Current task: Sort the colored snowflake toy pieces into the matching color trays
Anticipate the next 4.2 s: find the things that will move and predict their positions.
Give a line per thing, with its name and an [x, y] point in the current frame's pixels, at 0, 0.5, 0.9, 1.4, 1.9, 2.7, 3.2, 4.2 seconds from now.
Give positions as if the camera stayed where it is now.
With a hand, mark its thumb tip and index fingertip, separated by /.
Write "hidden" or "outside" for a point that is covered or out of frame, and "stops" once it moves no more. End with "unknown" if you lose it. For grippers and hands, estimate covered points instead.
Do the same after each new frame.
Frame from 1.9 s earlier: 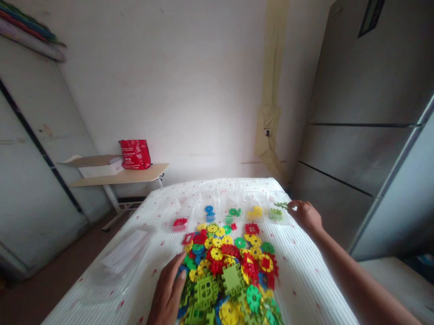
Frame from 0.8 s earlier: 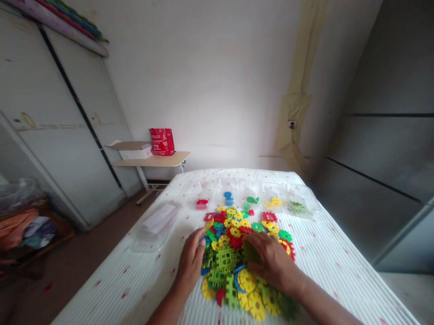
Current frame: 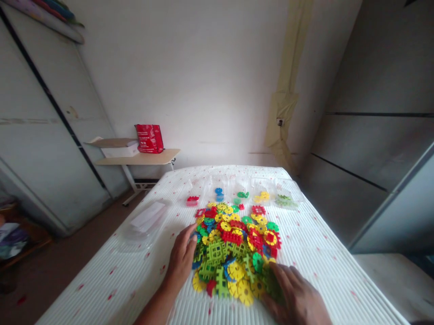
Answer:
light green solid square piece: [272, 281] [296, 224] [288, 188] [283, 198] stops
right hand: [268, 294]/[266, 267] [290, 230]/[290, 213] [285, 194]/[287, 187] [280, 193]/[283, 192] [269, 194]/[265, 194] [244, 230]/[240, 227] [241, 250]/[243, 240] [219, 268]/[213, 248]

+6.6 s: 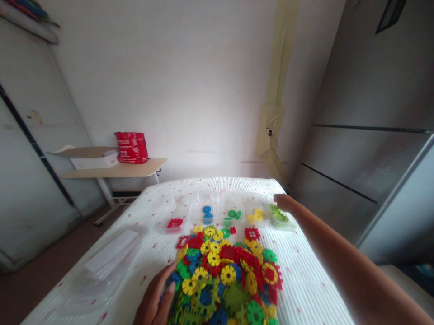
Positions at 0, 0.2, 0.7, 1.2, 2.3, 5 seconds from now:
light green square frame piece: [205, 294] [205, 294] [205, 294] [205, 294] [205, 296] [275, 209]
right hand: [272, 204]/[273, 200] [276, 198]/[274, 197] [236, 289]/[237, 286] [238, 306]/[232, 285] [212, 318]/[209, 287] [272, 207]/[273, 204]

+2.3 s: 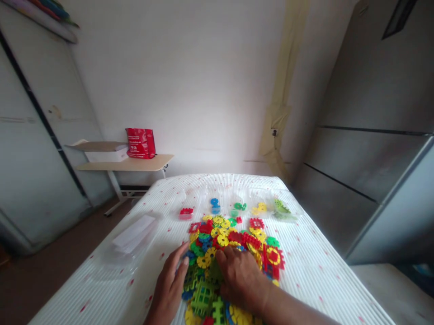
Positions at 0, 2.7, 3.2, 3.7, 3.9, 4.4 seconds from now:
light green square frame piece: [216, 270] [278, 203] stops
light green notched square piece: hidden [241, 264] [241, 264] [241, 264] [241, 264] [243, 273]
right hand: [223, 286]/[220, 262] [275, 201]/[276, 199] [275, 199]/[275, 197] [285, 199]/[280, 198] [272, 223]/[270, 227] [240, 274]/[238, 253]

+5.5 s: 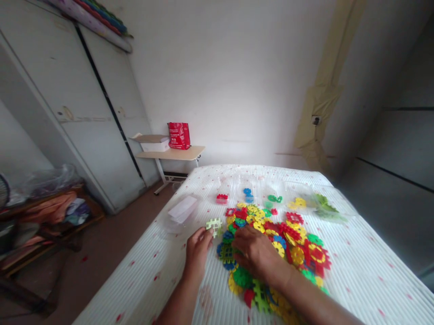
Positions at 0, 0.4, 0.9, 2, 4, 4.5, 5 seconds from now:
light green notched square piece: hidden hidden [236, 229] [237, 235] [323, 194] [321, 197] [321, 197]
pale green lattice piece: [214, 226] [217, 226] [228, 236] [233, 239] [323, 195] [322, 199] [322, 199]
left hand: [215, 230]/[212, 239] [215, 230]/[216, 236] [225, 234]/[228, 240] [229, 238]/[228, 251] unknown
right hand: [235, 256]/[235, 253] [235, 256]/[238, 265] [246, 242]/[240, 243] [242, 249]/[236, 231] [326, 194]/[326, 189] [318, 193]/[318, 190] [320, 191]/[322, 189]

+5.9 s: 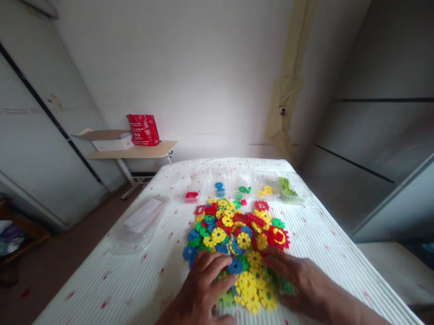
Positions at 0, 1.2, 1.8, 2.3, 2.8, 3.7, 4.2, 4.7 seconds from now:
light green toothed piece: hidden hidden hidden [284, 232] [286, 232] [301, 221] [314, 220] [316, 222]
light green grid piece: [229, 294] [219, 255] [223, 269] hidden hidden hidden hidden hidden
green round snowflake piece: hidden [293, 247] [304, 260] [314, 274] stops
left hand: [229, 309]/[236, 282] [213, 264]/[220, 249] [223, 282]/[233, 272] [224, 284]/[228, 266] [223, 278]/[227, 265] stops
right hand: [285, 289]/[262, 259] [288, 244]/[280, 231] [273, 248]/[267, 245] [289, 226]/[285, 229] [292, 229]/[286, 227] [306, 219]/[300, 217] [323, 218]/[315, 214] [317, 227]/[319, 215]

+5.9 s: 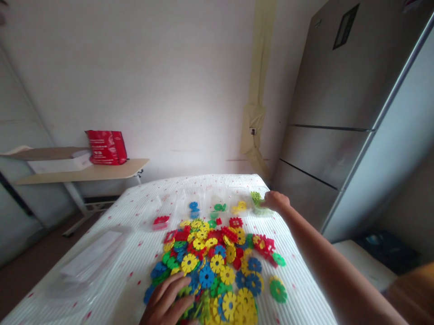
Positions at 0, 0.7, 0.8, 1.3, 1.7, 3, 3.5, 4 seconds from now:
right hand: [259, 206]/[265, 202] [257, 199]/[257, 201] [250, 208]/[249, 211] [190, 278]/[180, 274] [206, 273]/[205, 278] [221, 272]/[222, 282] [235, 282]/[221, 279] [219, 279]/[216, 286]

